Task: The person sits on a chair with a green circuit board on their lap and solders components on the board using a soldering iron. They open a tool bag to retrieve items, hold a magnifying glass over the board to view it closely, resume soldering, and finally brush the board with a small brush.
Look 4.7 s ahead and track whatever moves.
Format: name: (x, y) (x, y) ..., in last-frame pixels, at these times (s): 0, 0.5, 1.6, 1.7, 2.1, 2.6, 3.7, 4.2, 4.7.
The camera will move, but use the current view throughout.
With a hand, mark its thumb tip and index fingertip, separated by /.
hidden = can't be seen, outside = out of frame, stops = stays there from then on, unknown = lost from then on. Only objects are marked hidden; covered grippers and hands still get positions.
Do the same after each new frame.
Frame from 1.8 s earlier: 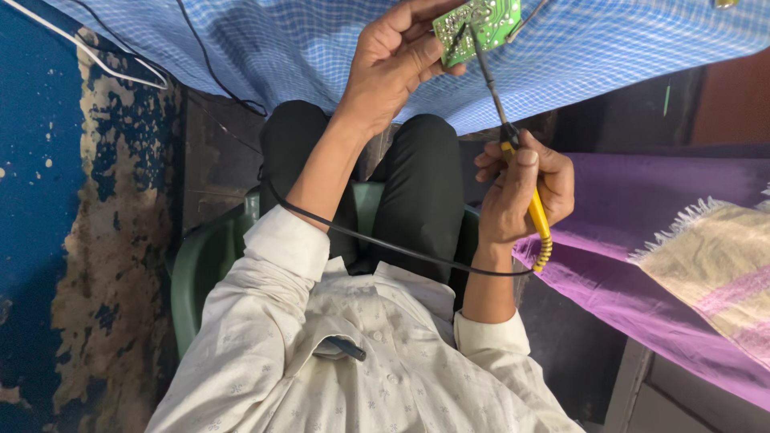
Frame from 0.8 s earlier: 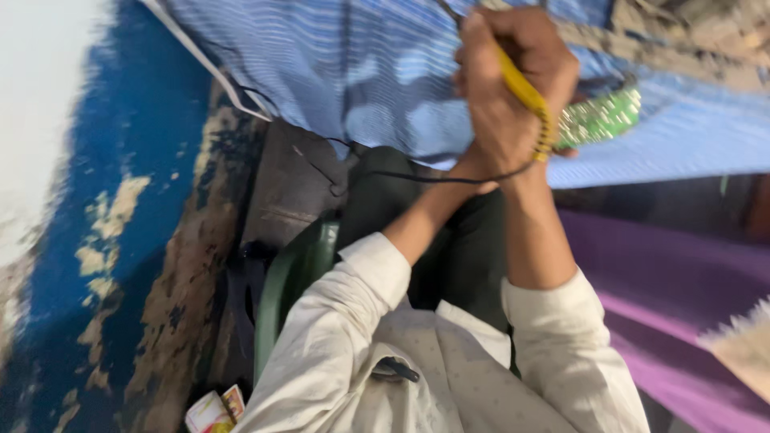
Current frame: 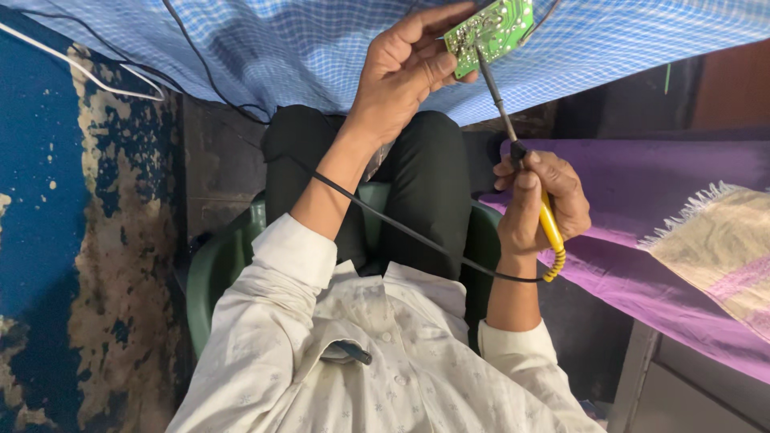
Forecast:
green circuit board: (488, 32) (483, 33) (480, 33) (480, 32) (481, 33) (479, 35) (471, 36) stops
yellow soldering iron: (522, 159) (508, 152) (505, 150) (505, 150) (505, 150) (511, 160) (512, 154) (506, 148) (506, 147)
left hand: (455, 57)/(463, 15) (448, 58)/(454, 12) (447, 59)/(454, 13) (448, 57)/(455, 14) (448, 57)/(453, 12) (442, 58)/(448, 12) (436, 56)/(444, 12) (437, 58)/(446, 14) (437, 57)/(447, 7)
right hand: (532, 171)/(531, 160) (519, 162)/(517, 153) (515, 160)/(517, 151) (513, 160)/(514, 154) (515, 161)/(516, 152) (525, 170)/(524, 162) (525, 164)/(524, 155) (518, 157)/(516, 149) (519, 157)/(517, 148)

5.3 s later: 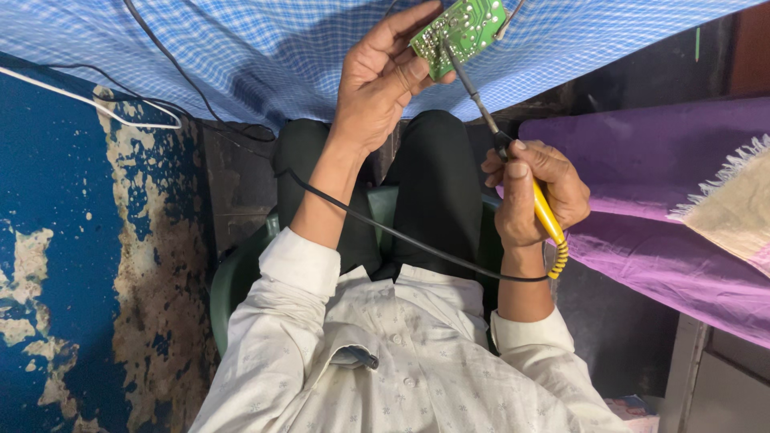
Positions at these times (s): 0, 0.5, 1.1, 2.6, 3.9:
green circuit board: (458, 34) (457, 34) (457, 34) (439, 20) (435, 20)
yellow soldering iron: (505, 148) (506, 147) (500, 159) (519, 127) (507, 122)
left hand: (426, 62)/(428, 15) (426, 61)/(428, 16) (424, 60)/(428, 11) (417, 40)/(423, 1) (414, 43)/outside
right hand: (519, 159)/(517, 150) (523, 156)/(519, 148) (514, 169)/(511, 160) (557, 128)/(535, 122) (542, 122)/(520, 119)

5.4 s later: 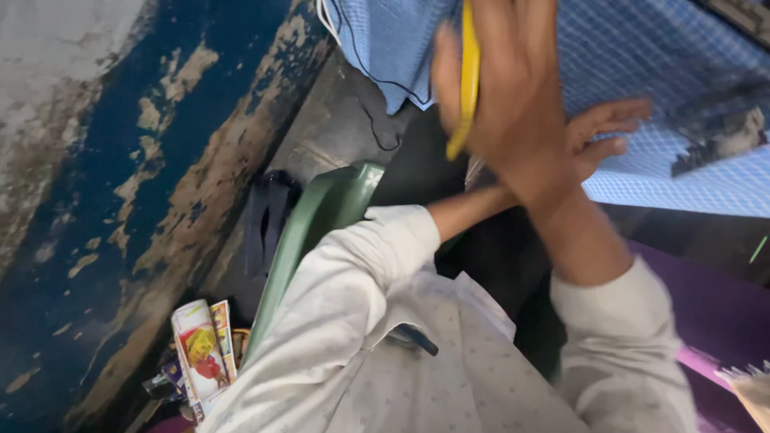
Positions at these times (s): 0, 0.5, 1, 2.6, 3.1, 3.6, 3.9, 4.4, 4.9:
navy blue zippered tool bag: (269, 220) (269, 220) (269, 220) (269, 220) (255, 167) (275, 151) (389, 180) outside (769, 186)
left hand: (629, 151)/(649, 105) (347, 145)/(366, 142) (292, 142)/(271, 118) unknown

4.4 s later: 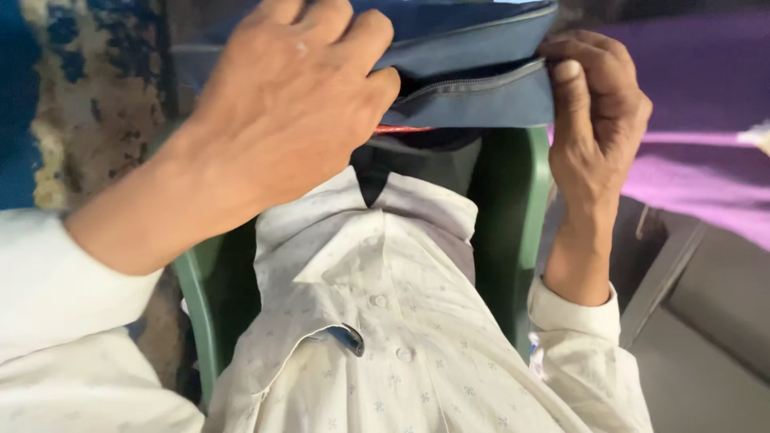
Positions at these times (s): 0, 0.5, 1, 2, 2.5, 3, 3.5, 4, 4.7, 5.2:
navy blue zippered tool bag: (433, 66) (361, 30) (339, 54) (337, 54) (380, 55) (330, 23) (316, 59) (326, 46) (311, 26) (325, 22)
yellow analog multimeter: hidden (354, 94) (354, 94) (354, 94) (354, 94) (364, 102) (398, 64) (387, 106) hidden hidden
left hand: (350, 104)/(340, 100) (308, 117)/(275, 81) (329, 177)/(272, 19) (329, 177)/(294, 41) (339, 178)/(299, 20) (334, 179)/(302, 41) (329, 175)/(295, 37) (331, 175)/(289, 25) (334, 177)/(303, 24) (349, 172)/(316, 43)
right hand: (559, 57)/(544, 49) (472, 122)/(464, 89) (448, 129)/(451, 52) (432, 70)/(448, 54) (474, 117)/(473, 105) (408, 141)/(399, 73) (457, 103)/(469, 63) (459, 146)/(464, 96) (333, 123)/(336, 118) (371, 146)/(344, 117)

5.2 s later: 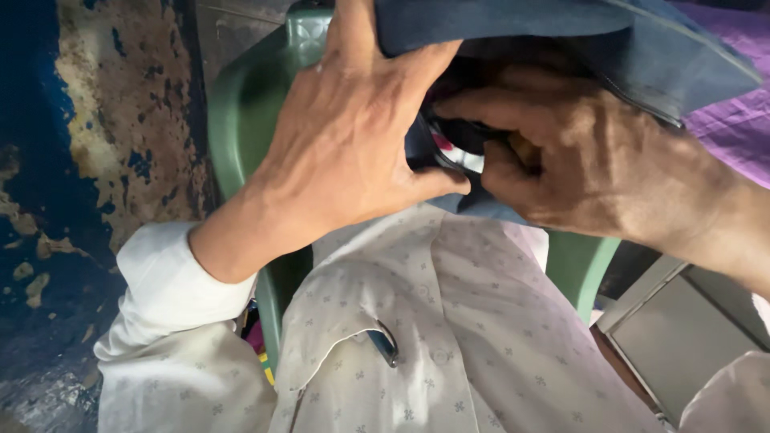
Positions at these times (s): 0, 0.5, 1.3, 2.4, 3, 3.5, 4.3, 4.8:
navy blue zippered tool bag: (553, 54) (581, 46) (588, 29) (569, 112) (565, 131) (573, 42) (568, 154) (589, 55)
left hand: (451, 177)/(451, 28) (452, 173)/(448, 0) (452, 162)/outside (457, 158)/outside (455, 166)/outside (456, 168)/outside (461, 166)/outside (467, 130)/outside
right hand: (483, 152)/(452, 112) (443, 131)/(448, 82) (418, 48)/(412, 21) (451, 55)/(445, 18) (498, 74)/(501, 60) (451, 59)/(451, 38) (497, 57)/(510, 43) outside

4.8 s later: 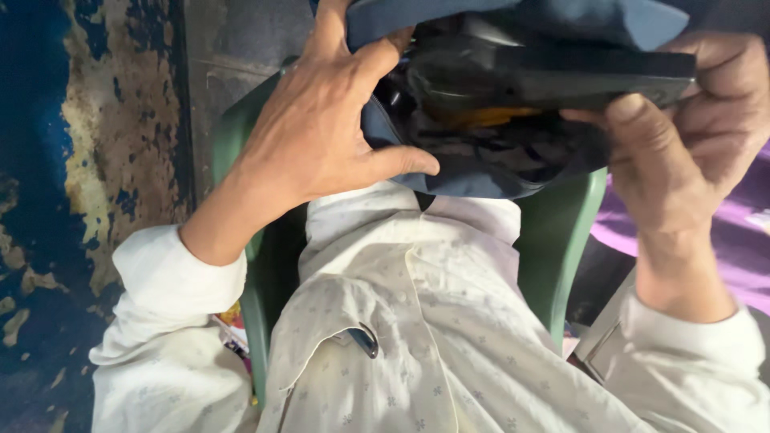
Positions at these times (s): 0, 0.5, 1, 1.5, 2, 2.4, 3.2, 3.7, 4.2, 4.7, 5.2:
navy blue zippered tool bag: (505, 108) (494, 83) (491, 83) (423, 29) (158, 127) (206, 161) hidden hidden hidden hidden hidden
black magnifying glass: (559, 75) (504, 97) (652, 95) (655, 104) (656, 110) (577, 95) (570, 71) (717, 32) outside outside outside
left hand: (424, 164)/(398, 41) (430, 81)/(409, 59) (420, 170)/outside (362, 47)/(367, 31) (115, 148)/(92, 154) (190, 187)/(162, 197) (302, 75)/(276, 39) (670, 91)/(700, 1) outside outside outside
right hand: (621, 90)/(648, 71) (535, 155)/(543, 79) (628, 127)/(636, 74) unknown

